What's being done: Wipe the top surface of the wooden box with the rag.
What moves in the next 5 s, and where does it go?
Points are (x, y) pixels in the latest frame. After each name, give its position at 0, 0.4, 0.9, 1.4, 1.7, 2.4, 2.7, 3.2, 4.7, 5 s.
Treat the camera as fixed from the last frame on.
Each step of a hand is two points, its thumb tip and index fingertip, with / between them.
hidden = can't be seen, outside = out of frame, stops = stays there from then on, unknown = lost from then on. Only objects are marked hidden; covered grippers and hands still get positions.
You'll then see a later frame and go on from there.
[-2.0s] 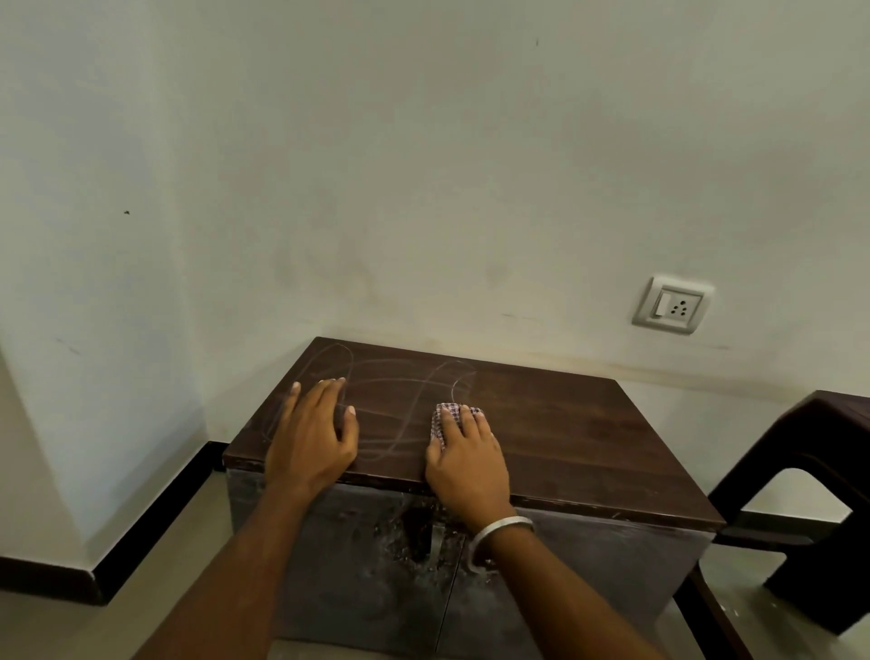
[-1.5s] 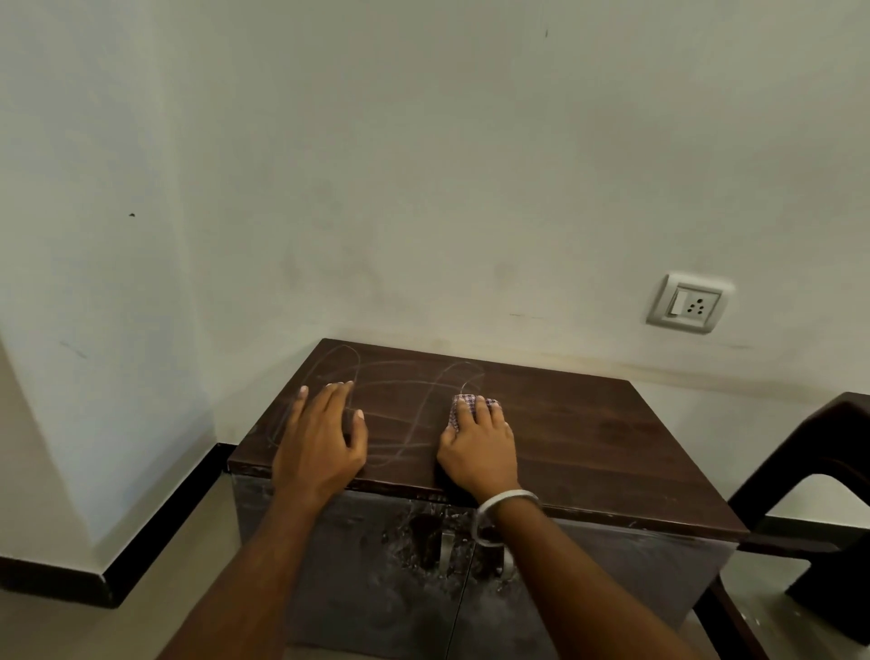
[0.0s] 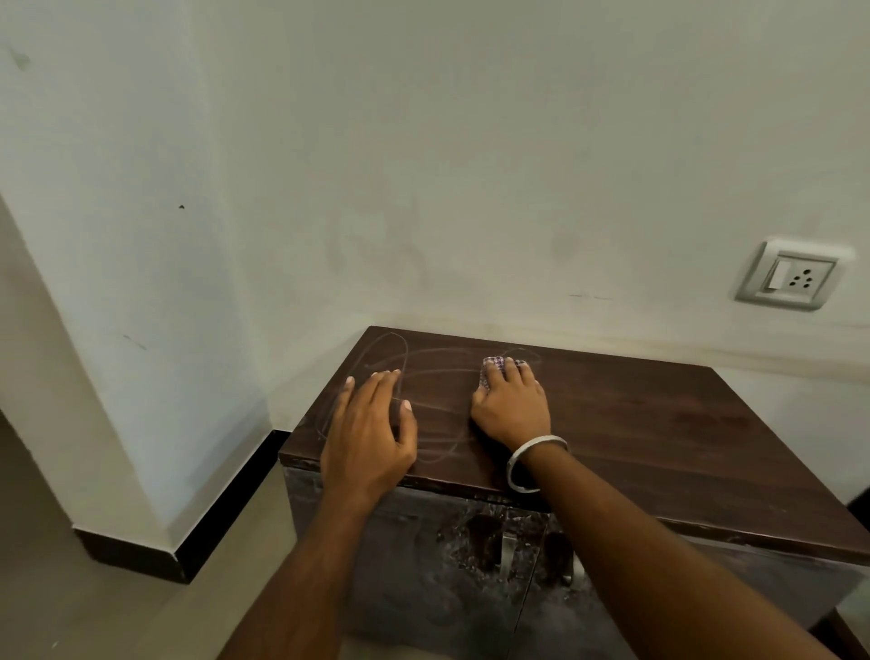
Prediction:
checkered rag: (503, 370) (561, 366) (535, 356) (512, 348) (542, 347) (527, 345) (475, 347) (491, 354) (457, 395) (508, 400)
right hand: (482, 384)/(491, 357) (542, 378)/(551, 356) (520, 366)/(527, 343) (499, 359)/(505, 336) (521, 355)/(530, 336) (510, 354)/(519, 336) (458, 356)/(465, 337) (469, 365)/(478, 343) (434, 411)/(447, 375) (487, 418)/(498, 383)

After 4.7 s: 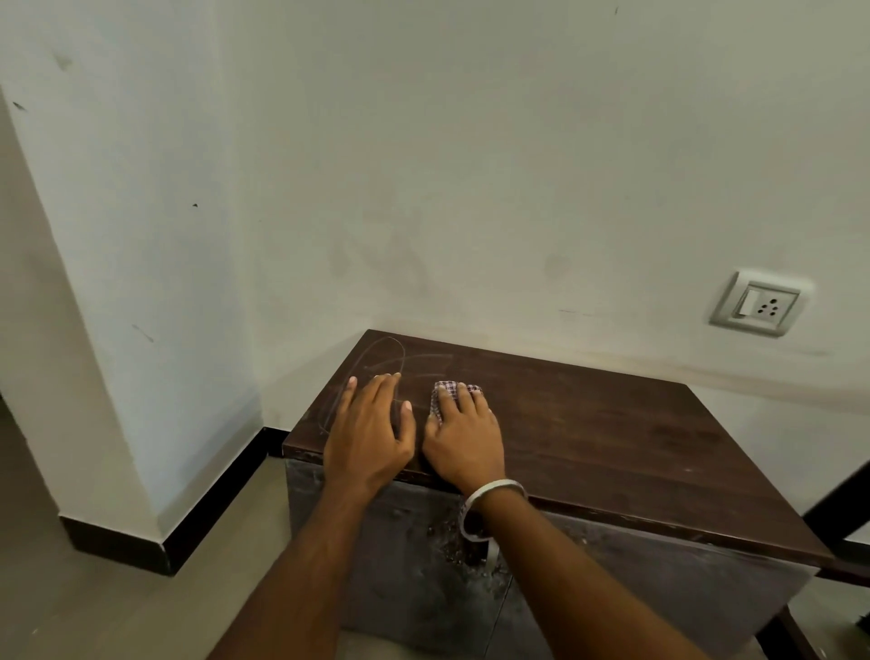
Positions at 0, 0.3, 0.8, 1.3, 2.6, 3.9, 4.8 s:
checkered rag: (453, 397) (500, 405) (431, 410) (442, 406) (454, 374) (467, 352) (414, 338)
left hand: (405, 405)/(395, 376) (401, 403)/(393, 374) (375, 398)/(366, 371) (375, 397)/(368, 370) (375, 399)/(371, 372) (377, 397)/(371, 370) (351, 396)/(353, 370)
right hand: (431, 411)/(444, 379) (479, 420)/(491, 388) (407, 428)/(420, 391) (420, 422)/(434, 388) (432, 387)/(446, 362) (448, 361)/(459, 344) (397, 345)/(408, 329)

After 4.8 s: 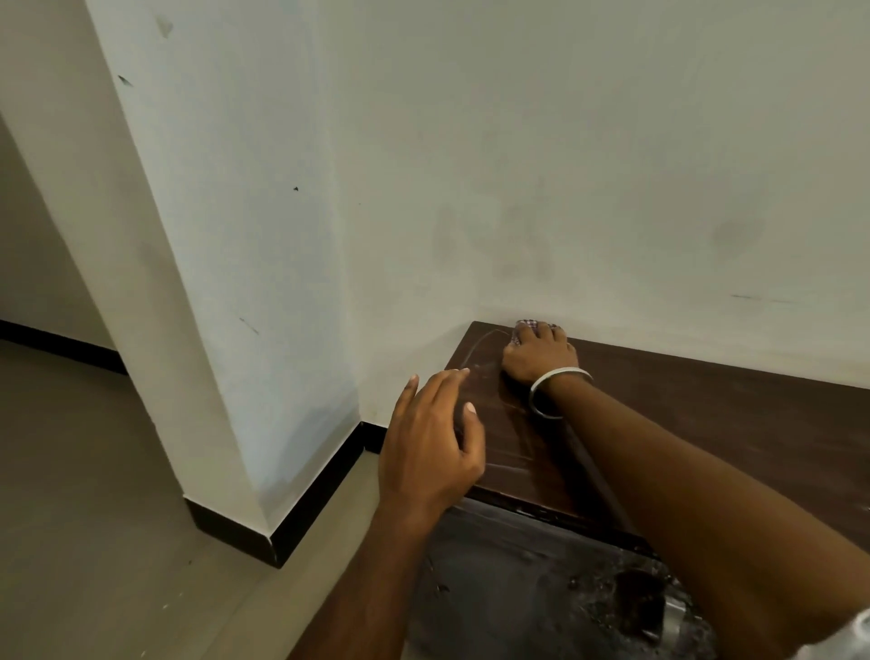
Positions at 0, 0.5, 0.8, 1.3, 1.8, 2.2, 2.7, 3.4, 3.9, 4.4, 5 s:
checkered rag: (531, 332) (566, 335) (519, 334) (537, 345) (568, 357) (501, 372) (528, 385) (526, 406) (533, 417) (482, 408) (448, 387)
left hand: (471, 405)/(470, 372) (475, 408)/(467, 376) (470, 405)/(464, 371) (471, 406)/(463, 374) (467, 406)/(462, 372) (466, 407)/(460, 372) (462, 403)/(460, 372) (447, 379)/(446, 358) (432, 375)/(440, 356) (415, 368)/(435, 373) (412, 382)/(438, 388)
right hand: (512, 340)/(522, 321) (542, 345)/(556, 326) (501, 344)/(509, 323) (512, 357)/(526, 333) (543, 369)/(557, 345) (477, 388)/(488, 355) (498, 402)/(514, 368) (494, 424)/(512, 382) (502, 438)/(520, 395) (458, 429)/(471, 385) (426, 405)/(432, 369)

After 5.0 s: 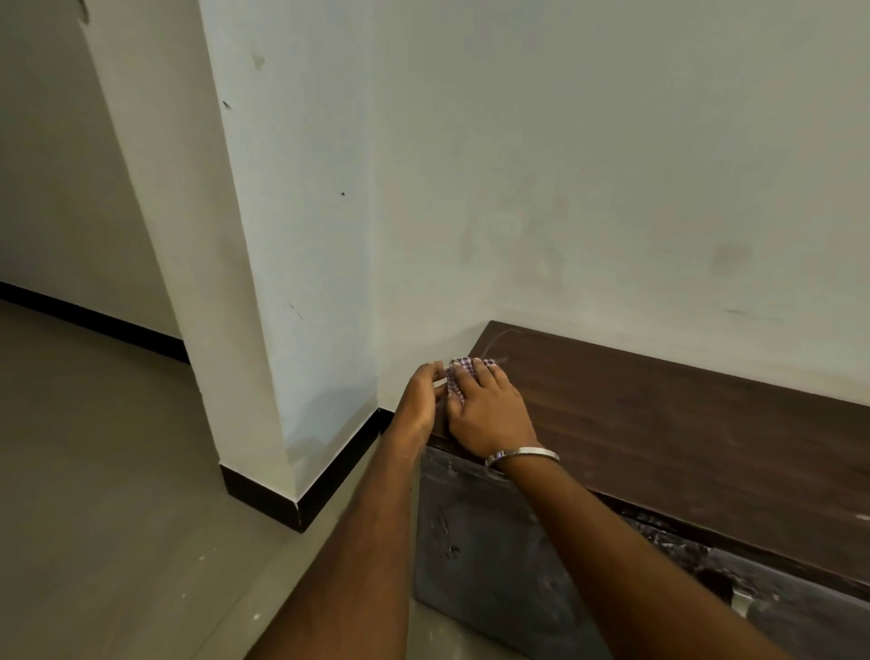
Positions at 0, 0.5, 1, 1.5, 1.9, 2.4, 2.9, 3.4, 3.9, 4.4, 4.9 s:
checkered rag: (470, 374) (454, 386) (470, 380) (490, 348) (489, 351) (488, 339) (498, 325) (503, 323) (690, 363) (512, 356) (804, 403)
left hand: (439, 368)/(462, 375) (432, 363)/(464, 377) (456, 370)/(444, 353) (473, 372)/(468, 351) (491, 381)/(485, 355) (489, 379)/(481, 353) (489, 378)/(481, 352) (487, 379)/(478, 353) (486, 379)/(478, 357) (484, 383)/(474, 361) (487, 384)/(473, 364)
right hand: (451, 388)/(456, 359) (445, 399)/(442, 367) (463, 400)/(457, 365) (484, 360)/(481, 335) (485, 365)/(478, 339) (488, 350)/(481, 325) (494, 332)/(493, 314) (491, 330)/(494, 313) (671, 371)/(679, 356) (499, 369)/(502, 343) (786, 406)/(792, 390)

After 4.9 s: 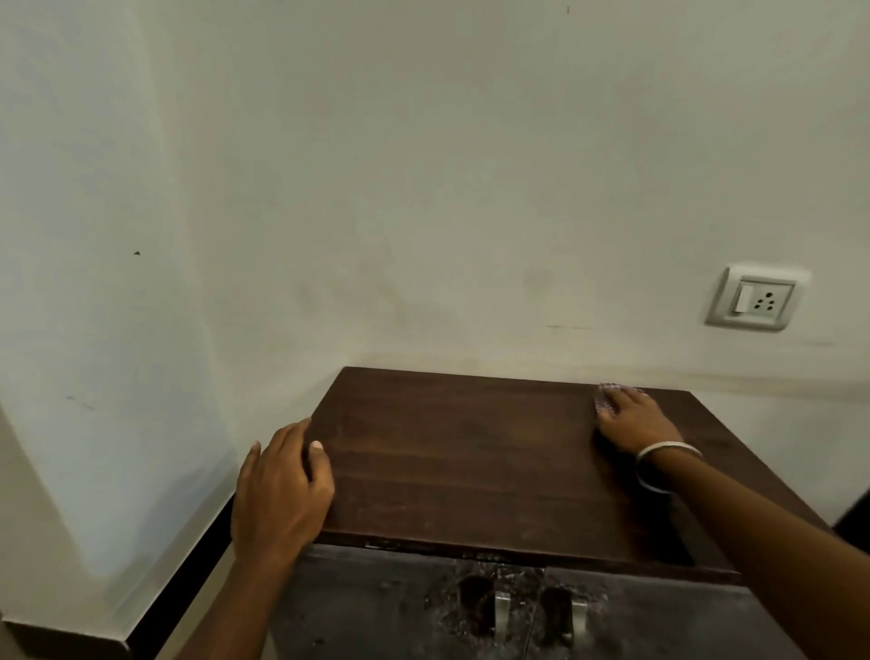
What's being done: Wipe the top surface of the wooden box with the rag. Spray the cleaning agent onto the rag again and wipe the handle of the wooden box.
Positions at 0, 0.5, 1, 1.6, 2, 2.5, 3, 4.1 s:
checkered rag: (613, 397) (498, 381) (388, 423) (715, 456) (697, 467) (377, 472) (587, 479) outside
left hand: (317, 448)/(309, 425) (317, 447)/(310, 425) (317, 447)/(308, 424) (447, 464)/(436, 424) (517, 481)/(502, 439) (320, 483)/(308, 452) (462, 500)/(449, 453) (788, 627)/(750, 536)
right hand: (600, 404)/(605, 387) (479, 393)/(482, 374) (380, 441)/(379, 407) (704, 470)/(705, 438) (680, 483)/(681, 446) (360, 500)/(361, 453) (578, 502)/(571, 454) outside

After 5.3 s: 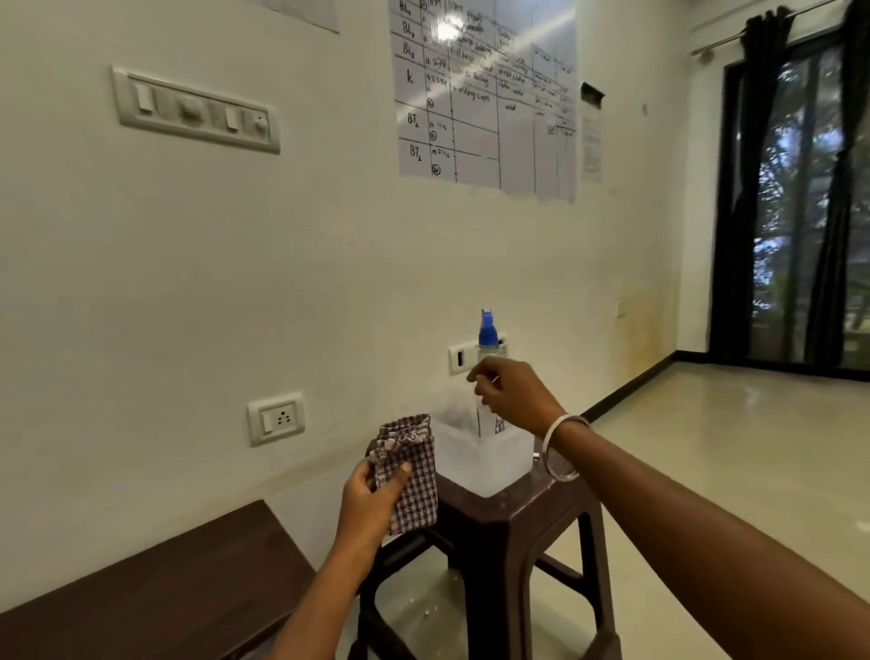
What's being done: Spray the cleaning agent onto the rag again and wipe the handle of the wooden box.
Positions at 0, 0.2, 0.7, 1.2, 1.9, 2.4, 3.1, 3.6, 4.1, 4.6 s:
checkered rag: (406, 472) (408, 453) (386, 453) (352, 443) (274, 384) (203, 387) (204, 393) (209, 403) (212, 407) (221, 410)
clear spray bottle with blue nozzle: (489, 397) (489, 397) (491, 381) (476, 366) (427, 371) (323, 526) (315, 532) (330, 539) (354, 546) (349, 577)
left hand: (408, 463)/(400, 453) (408, 442)/(401, 435) (381, 433)/(373, 428) (334, 412)/(353, 413) (251, 350)/(277, 347) (179, 350)/(215, 353) (184, 358)/(217, 364) (187, 367)/(221, 373) (190, 373)/(221, 376) (200, 376)/(231, 381)
right hand: (480, 376)/(471, 380) (503, 348)/(514, 344) (464, 352)/(477, 345) (454, 323)/(452, 308) (371, 282)/(386, 306) (235, 432)/(251, 452) (229, 441)/(242, 453) (246, 446)/(261, 459) (274, 457)/(290, 470) (261, 494)/(278, 503)

